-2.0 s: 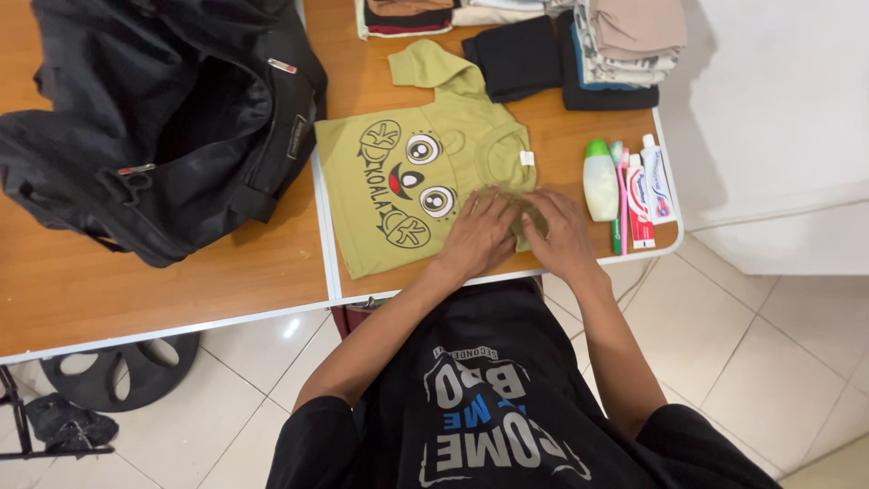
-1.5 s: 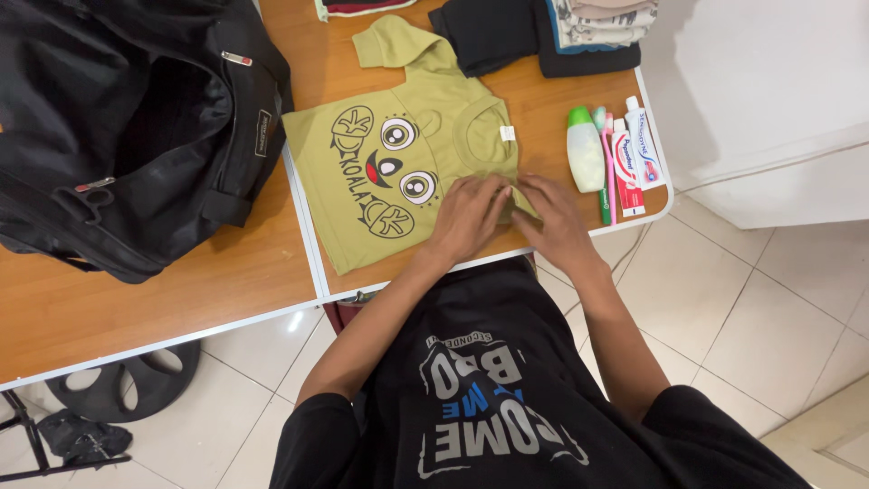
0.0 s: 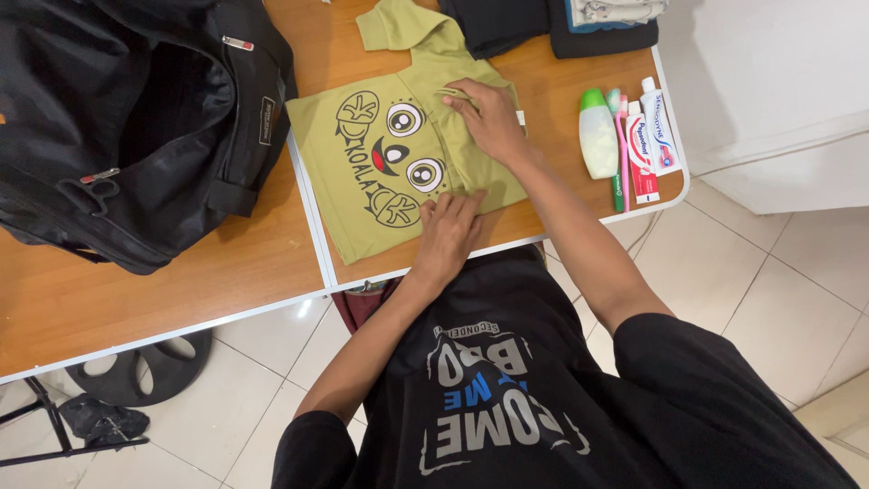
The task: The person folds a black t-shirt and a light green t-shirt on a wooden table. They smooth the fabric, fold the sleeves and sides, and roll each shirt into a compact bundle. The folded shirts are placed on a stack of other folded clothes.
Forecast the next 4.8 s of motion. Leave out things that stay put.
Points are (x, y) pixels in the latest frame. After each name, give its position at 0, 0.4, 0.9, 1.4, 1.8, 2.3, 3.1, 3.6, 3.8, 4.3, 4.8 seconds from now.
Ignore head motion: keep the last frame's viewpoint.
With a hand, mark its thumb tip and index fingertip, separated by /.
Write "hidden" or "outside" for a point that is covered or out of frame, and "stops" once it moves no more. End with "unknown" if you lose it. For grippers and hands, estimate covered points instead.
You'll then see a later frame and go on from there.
left hand: (478, 222)/(481, 192) (482, 224)/(483, 207) (455, 167)/(454, 128) (463, 164)/(451, 125) (458, 166)/(446, 127) (439, 184)/(415, 141) (384, 198)/(358, 163) (395, 148)/(377, 110) (392, 150)/(367, 110) (375, 140)/(333, 112) (449, 128)/(421, 87)
right hand: (445, 98)/(451, 88) (442, 97)/(448, 84) (461, 138)/(457, 128) (461, 175)/(465, 135) (473, 175)/(466, 136) (472, 176)/(467, 137) (470, 174)/(468, 141) (387, 141)/(385, 109) (386, 143)/(385, 107) (401, 123)/(396, 108) (420, 79)/(406, 35)

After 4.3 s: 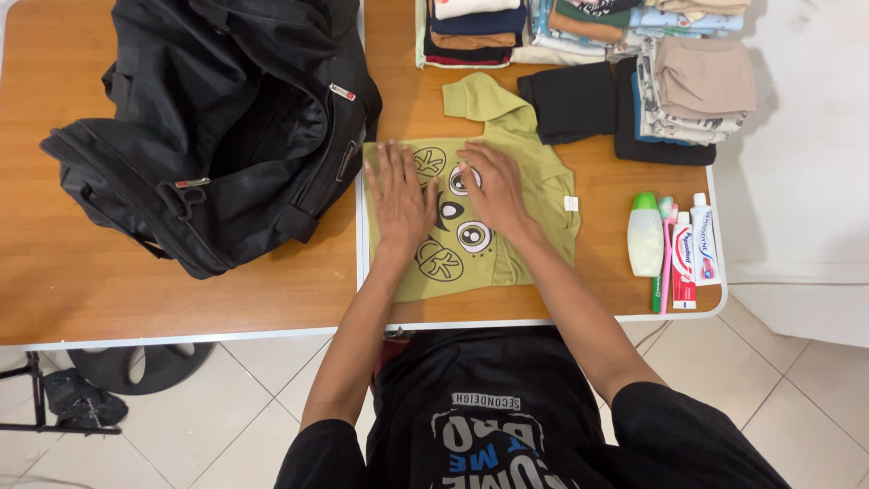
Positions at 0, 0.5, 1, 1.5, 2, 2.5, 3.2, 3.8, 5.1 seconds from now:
left hand: (436, 178)/(403, 145) (505, 181)/(488, 139) (508, 178)/(491, 139) (506, 177)/(487, 141) (503, 183)/(484, 141) (488, 178)/(484, 140) (493, 176)/(484, 157) (492, 191)/(478, 161) (483, 187)/(477, 160)
right hand: (465, 169)/(462, 154) (489, 132)/(487, 92) (506, 119)/(495, 87) (536, 89)/(521, 92) (555, 154)/(535, 145) (532, 195)/(557, 163) (551, 169)/(548, 160) (524, 143)/(529, 149) (514, 216)/(515, 207)

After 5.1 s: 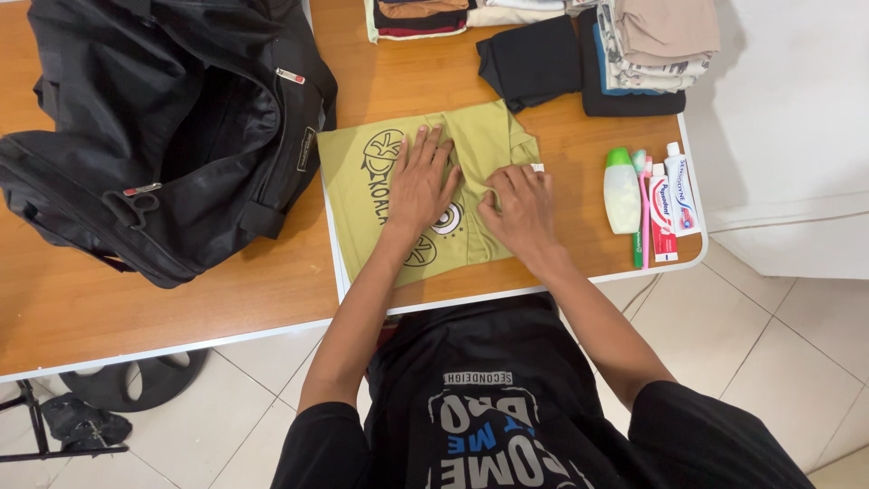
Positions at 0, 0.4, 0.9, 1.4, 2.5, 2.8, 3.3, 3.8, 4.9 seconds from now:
light green koala t-shirt: (433, 190) (432, 189) (435, 191) (444, 202) (457, 209) (456, 207) (456, 208) stops
left hand: (457, 169)/(448, 141) (451, 166)/(445, 140) (449, 158)/(434, 119) (459, 173)/(446, 131) (447, 174)/(436, 134) (413, 172)/(399, 134) (390, 176)/(363, 142) (465, 225)/(448, 183) (425, 258)/(422, 218)
right hand: (491, 195)/(491, 186) (489, 184)/(496, 168) (481, 144)/(491, 111) (494, 162)/(510, 126) (473, 168)/(479, 128) (472, 166)/(480, 128) (478, 158)/(478, 129) (469, 181)/(470, 150) (441, 233)/(440, 197)

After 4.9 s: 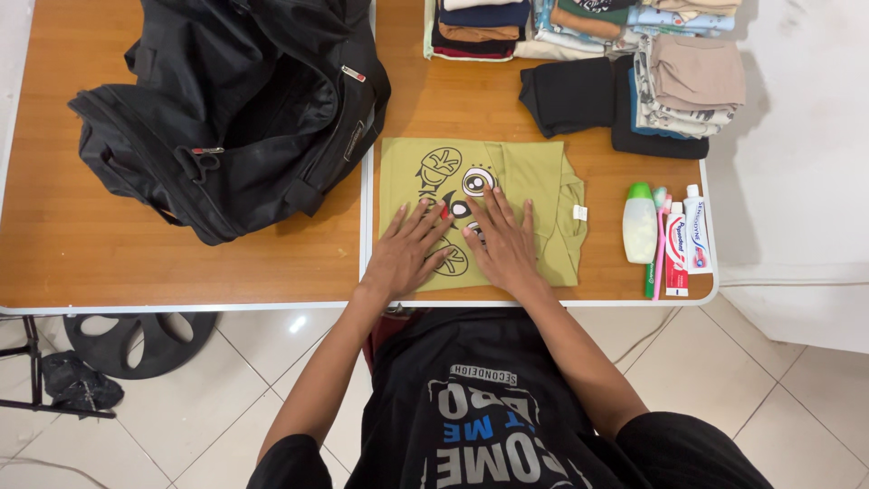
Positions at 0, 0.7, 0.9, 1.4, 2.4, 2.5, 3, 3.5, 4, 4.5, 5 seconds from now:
light green koala t-shirt: (479, 213) (473, 212) (472, 209) (471, 202) (475, 191) (476, 188) (476, 184) stops
left hand: (448, 253)/(450, 214) (435, 300)/(438, 243) (436, 287)/(439, 260) (421, 263)/(433, 250) (394, 191)/(393, 182) (395, 180)/(394, 171) (397, 152)/(394, 146) (397, 153)/(391, 148) (443, 157)/(443, 147) (434, 157)/(442, 147) (420, 155)/(421, 149)
right hand: (466, 231)/(469, 198) (481, 276)/(491, 225) (479, 298)/(491, 232) (521, 269)/(517, 231) (560, 182)/(562, 171) (558, 171)/(559, 163) (549, 150)/(554, 148) (546, 150)/(554, 137) (494, 160)/(497, 148) (496, 144)/(498, 144) (498, 142)/(499, 142)

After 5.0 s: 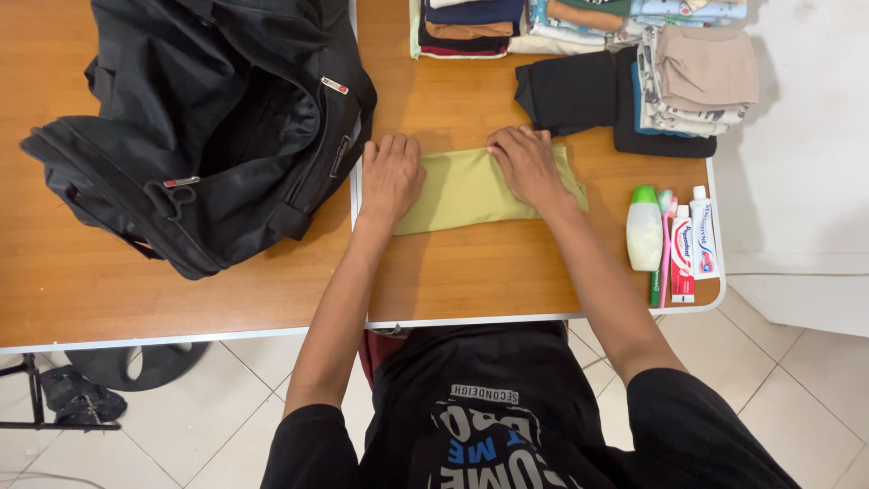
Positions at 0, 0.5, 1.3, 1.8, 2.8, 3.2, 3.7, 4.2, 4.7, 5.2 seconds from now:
left hand: (410, 164)/(411, 158) (396, 163)/(402, 142) (500, 193)/(486, 154) (499, 196)/(486, 154) (434, 202)/(419, 157) (435, 204)/(415, 157) (429, 206)/(413, 156) (434, 207)/(407, 156) (430, 206)/(406, 160) (406, 196)/(384, 172)
right hand: (492, 148)/(493, 148) (490, 153)/(490, 152) (509, 145)/(506, 142) (506, 191)/(514, 158) (499, 202)/(512, 157) (500, 202)/(511, 157) (423, 206)/(431, 169) (463, 194)/(464, 156) (501, 186)/(506, 145) (492, 182)/(499, 145)

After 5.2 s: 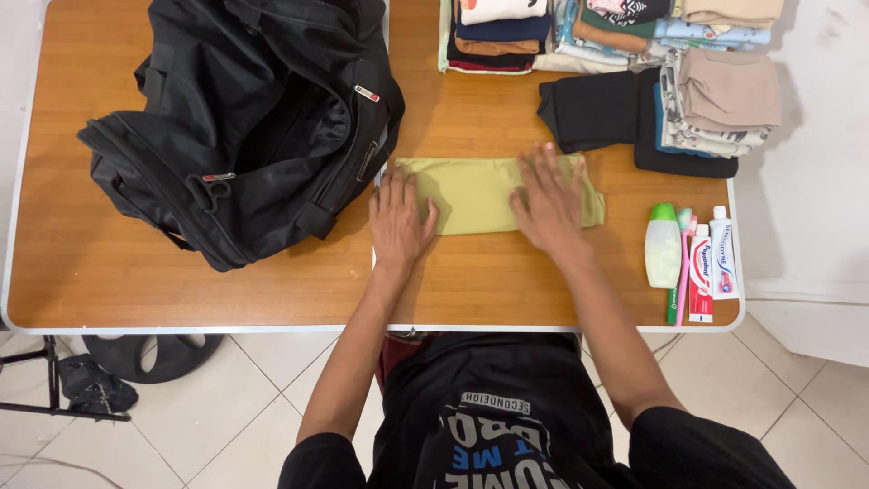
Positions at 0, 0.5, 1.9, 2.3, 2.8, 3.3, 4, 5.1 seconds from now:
light green koala t-shirt: (496, 194) (495, 194) (520, 190) (524, 193) (524, 192) (525, 191) (524, 194) (533, 192)
left hand: (429, 198)/(408, 175) (419, 200)/(400, 182) (460, 222)/(475, 190) (470, 233)/(474, 197) (471, 216)/(468, 183) (480, 218)/(465, 177) (498, 239)/(463, 179) (486, 226)/(475, 180)
right hand: (513, 189)/(522, 154) (472, 208)/(484, 171) (497, 212)/(481, 184) (490, 207)/(488, 186) (497, 195)/(496, 173) (463, 198)/(475, 157) (485, 185)/(504, 174) (503, 181)/(503, 157)

